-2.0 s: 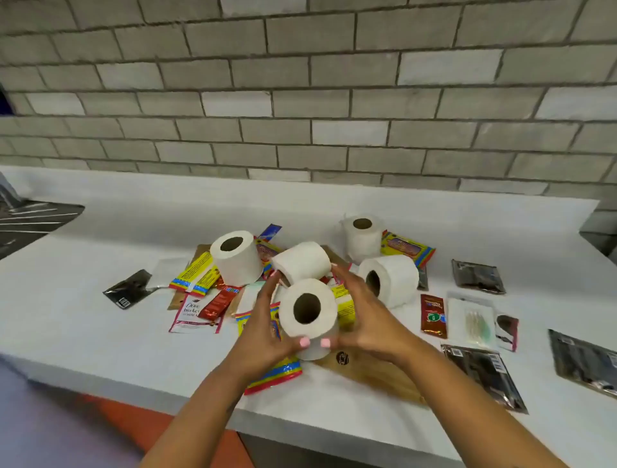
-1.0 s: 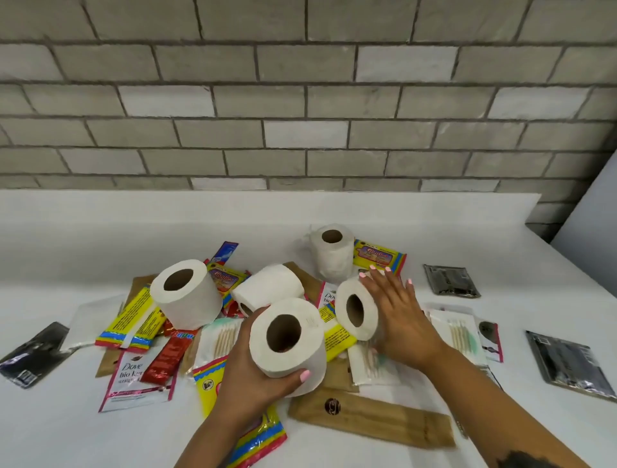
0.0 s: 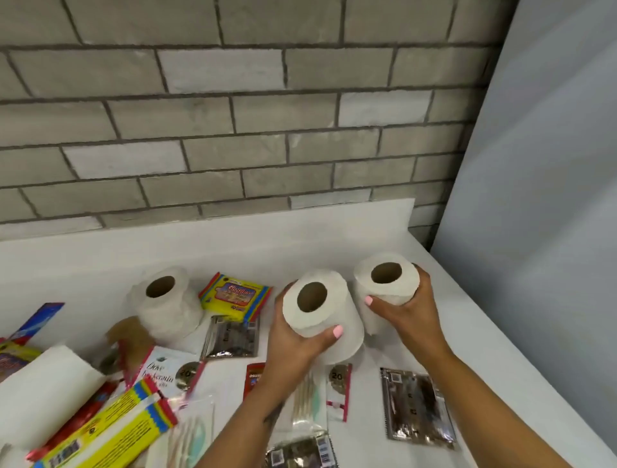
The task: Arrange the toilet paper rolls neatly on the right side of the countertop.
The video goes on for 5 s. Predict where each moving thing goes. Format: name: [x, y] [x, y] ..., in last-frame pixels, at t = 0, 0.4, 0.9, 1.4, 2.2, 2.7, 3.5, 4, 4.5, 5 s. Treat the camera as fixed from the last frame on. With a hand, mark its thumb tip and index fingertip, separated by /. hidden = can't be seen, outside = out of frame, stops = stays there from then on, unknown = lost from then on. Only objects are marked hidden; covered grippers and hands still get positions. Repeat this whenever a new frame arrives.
white toilet paper roll: [323, 315] [363, 298] [354, 284] [354, 279] stops
white toilet paper roll: [385, 288] [425, 285] [401, 282] stops
white toilet paper roll: [43, 396] [43, 396] [43, 396] [43, 396] [43, 396] [73, 381] [185, 318] [328, 319] [332, 320] [336, 319]
white toilet paper roll: [167, 303] [167, 303] [167, 303] [167, 303] [167, 303] [167, 298] [288, 287] [452, 316] [419, 324] [419, 327]
silver foil sachet: [416, 406] [416, 406] [416, 406] [416, 406] [416, 406] [416, 406] [416, 406] [416, 406] [416, 406] [398, 402]
left hand: [343, 328]/[308, 283] [383, 300]/[348, 274] [380, 298]/[337, 269] [347, 285]/[303, 260] [104, 343]/[47, 295] [91, 386]/[68, 336] [213, 328]/[193, 270] [359, 337]/[323, 278] [355, 334]/[324, 287] [358, 325]/[321, 277]
right hand: [363, 300]/[395, 261] [406, 290]/[433, 267] [387, 291]/[410, 262] [405, 266]/[437, 247] [178, 303]/[216, 262] [139, 326]/[192, 268] [265, 293]/[318, 258] [420, 318]/[489, 299] [389, 334]/[447, 307] [384, 421]/[391, 404]

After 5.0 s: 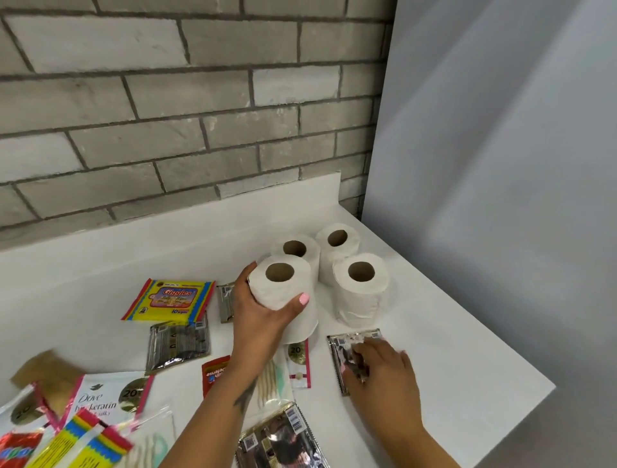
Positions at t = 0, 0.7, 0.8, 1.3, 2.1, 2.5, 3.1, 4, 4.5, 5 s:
white toilet paper roll: [284, 294] [294, 293] [299, 296] [315, 298] hidden hidden [311, 302] [311, 302] [314, 299] [317, 287]
white toilet paper roll: [361, 287] [361, 287] [361, 287] [361, 287] [361, 287] [361, 287] [361, 287] [361, 287] [361, 281] [359, 273]
white toilet paper roll: outside outside outside outside outside outside [116, 363] [363, 339] [363, 342] [370, 327]
silver foil sachet: [353, 357] [310, 412] [299, 414] [290, 416] stops
left hand: [306, 297]/[263, 259] [316, 298]/[274, 261] [321, 304]/[284, 266] [341, 323]/[303, 272] outside outside [72, 451]/[33, 347] [360, 366]/[284, 280] [351, 351]/[283, 271] [346, 327]/[294, 252]
right hand: [344, 377]/[347, 361] [243, 414]/[248, 376] [242, 417]/[237, 381] [297, 371]/[304, 382] outside outside [62, 451]/[99, 329] [361, 380]/[383, 312] [396, 244]/[375, 239] [369, 235]/[352, 232]

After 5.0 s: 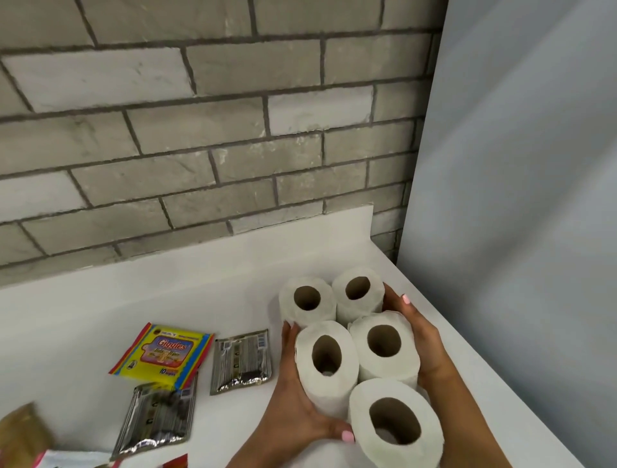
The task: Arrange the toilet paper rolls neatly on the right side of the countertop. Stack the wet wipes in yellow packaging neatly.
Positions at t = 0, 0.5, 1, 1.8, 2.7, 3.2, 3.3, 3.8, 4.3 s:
white toilet paper roll: [327, 365] [314, 307] [294, 281] [291, 287] stops
white toilet paper roll: [385, 347] [361, 297] [336, 271] stops
white toilet paper roll: [395, 427] [371, 358] [343, 327] [333, 319] [325, 316] stops
yellow wet wipes pack: [163, 354] [163, 354] [163, 354] [163, 354] [168, 355] [180, 349] [181, 347] [159, 335] [124, 354]
left hand: [358, 436]/[300, 316] [346, 351]/[283, 270] [320, 309]/[280, 250] [300, 344]/[294, 304] [150, 368]/[159, 333] [147, 356]/[120, 354] [144, 368]/[127, 361] [122, 359]/[125, 324] [75, 394]/[85, 358]
right hand: [399, 299]/[378, 292] [372, 254]/[354, 252] [345, 230]/[330, 233] [327, 340]/[356, 301] [258, 355]/[268, 325] [165, 374]/[173, 375] [165, 369]/[177, 369] [155, 337]/[163, 338] [132, 350]/[158, 324]

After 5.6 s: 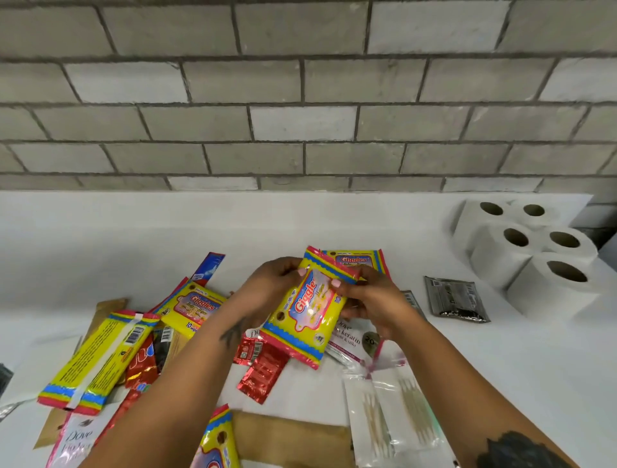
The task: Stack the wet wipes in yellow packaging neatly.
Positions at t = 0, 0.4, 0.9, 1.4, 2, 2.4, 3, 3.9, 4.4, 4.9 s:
yellow wet wipes pack: [308, 306] [347, 258] [353, 261] [356, 261] [345, 267] stops
yellow wet wipes pack: [196, 310] [196, 310] [196, 310] [196, 310] [221, 308] [207, 309] [210, 307] [342, 253] [348, 259] [346, 257]
left hand: [306, 272]/[316, 273] [329, 266]/[328, 263] [333, 253]/[329, 243] [327, 256]/[329, 237] [209, 301]/[212, 277] [194, 305]/[166, 289] [199, 294]/[189, 279] [312, 235]/[311, 248] [311, 248]/[314, 244] [296, 260]/[299, 244]
right hand: [328, 284]/[333, 276] [359, 261]/[366, 254] [360, 265]/[379, 242] [365, 264]/[386, 246] [268, 299]/[279, 275] [193, 324]/[227, 297] [195, 333]/[234, 294] [378, 249]/[372, 239] [380, 257]/[376, 243] [365, 253]/[373, 239]

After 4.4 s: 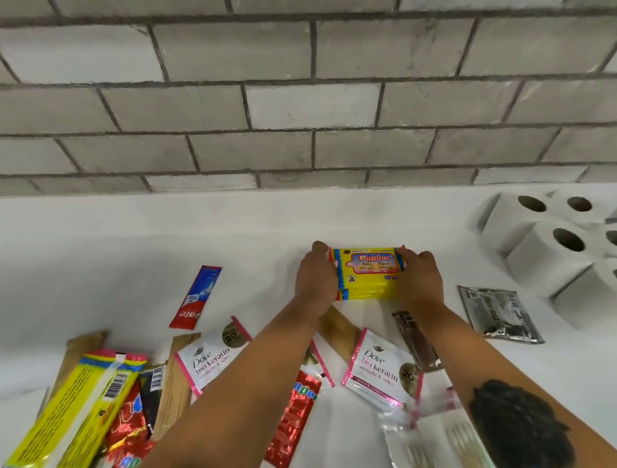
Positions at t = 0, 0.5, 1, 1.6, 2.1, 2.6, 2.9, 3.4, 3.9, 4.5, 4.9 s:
yellow wet wipes pack: [79, 410] [79, 410] [49, 427] [51, 389] [107, 371] [256, 292] [349, 271] [368, 264] [371, 267] stops
left hand: [325, 258]/[328, 252] [311, 278]/[313, 256] [159, 364]/[150, 333] [26, 371]/[37, 370] [71, 345]/[89, 339] [209, 272]/[230, 278] [323, 266]/[313, 264] [335, 257]/[328, 256] [317, 267]/[310, 255] outside/[242, 439] outside
right hand: [407, 266]/[399, 248] [393, 265]/[400, 247] [254, 317]/[260, 286] [141, 370]/[141, 347] [121, 353]/[159, 313] [290, 303]/[283, 290] [382, 258]/[402, 253] [408, 254]/[398, 243] [396, 257]/[398, 238] [305, 410]/[298, 384] outside

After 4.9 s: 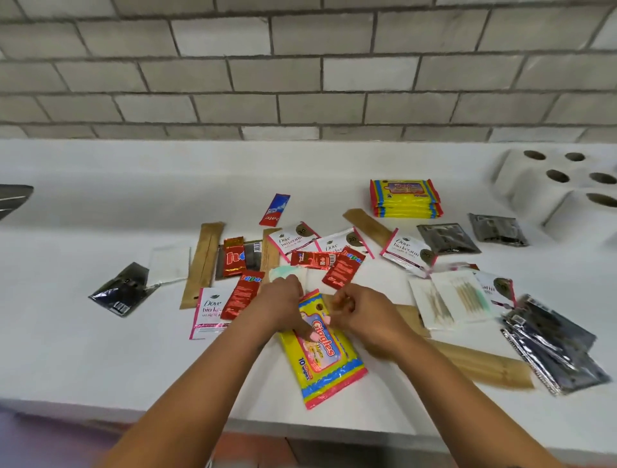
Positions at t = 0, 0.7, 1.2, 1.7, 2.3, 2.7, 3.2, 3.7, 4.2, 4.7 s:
yellow wet wipes pack: [319, 347] [336, 287] [397, 202] [403, 190] [403, 189] [404, 192] [404, 192] [440, 189] [463, 183] [462, 181]
left hand: [317, 336]/[301, 292] [336, 263]/[322, 261] [370, 185]/[364, 194] [391, 175]/[374, 177] [401, 197]/[403, 199] [410, 194]/[410, 193] [424, 185]/[430, 177] [442, 188]/[450, 181] [463, 178]/[470, 175] [468, 175]/[471, 174]
right hand: [325, 317]/[331, 302] [346, 290]/[352, 280] [423, 196]/[439, 185] [423, 181]/[433, 172] [402, 170]/[402, 167] [404, 181]/[400, 182] [404, 182]/[416, 189] [457, 185]/[452, 193] [479, 176]/[476, 187] [479, 178]/[477, 185]

